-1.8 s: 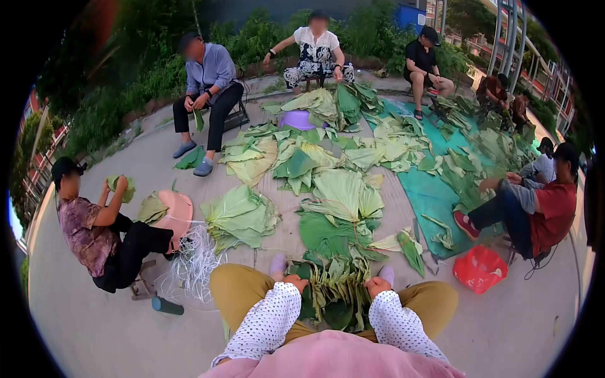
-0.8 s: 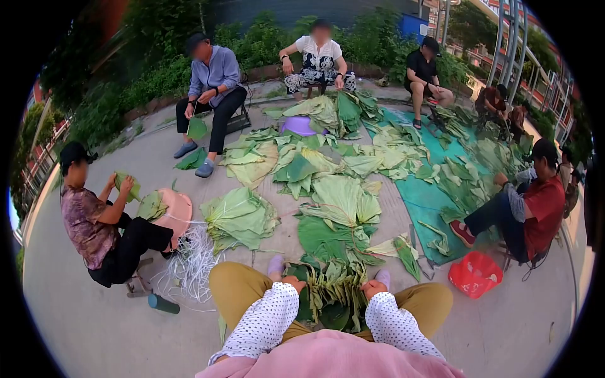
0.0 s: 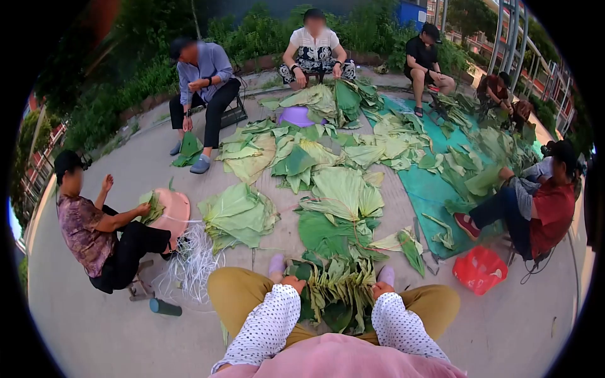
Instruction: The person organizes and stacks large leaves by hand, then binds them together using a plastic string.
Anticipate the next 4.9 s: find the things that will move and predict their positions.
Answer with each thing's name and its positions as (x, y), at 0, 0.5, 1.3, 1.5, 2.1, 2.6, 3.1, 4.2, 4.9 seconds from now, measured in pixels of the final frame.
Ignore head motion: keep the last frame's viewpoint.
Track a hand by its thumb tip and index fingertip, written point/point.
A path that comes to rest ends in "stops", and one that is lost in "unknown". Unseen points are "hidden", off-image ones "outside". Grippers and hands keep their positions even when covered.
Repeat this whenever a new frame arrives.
strung bundle of large green leaves: (335, 290) (335, 287) (334, 290) (333, 292) (316, 286) (313, 276) stops
left hand: (304, 282)/(298, 289) (306, 281)/(299, 289) (307, 283)/(302, 287) (305, 281)/(300, 284) (264, 258)/(264, 260) (286, 270)/(286, 271) (292, 275)/(291, 280) (300, 278)/(299, 282) (300, 278)/(299, 282)
right hand: (373, 286)/(375, 287) (368, 286)/(370, 286) (368, 285)/(372, 286) (369, 281)/(371, 283) (377, 252)/(374, 256) (345, 269)/(349, 271) (345, 271)/(346, 273) (338, 278)/(341, 282) (337, 279)/(338, 282)

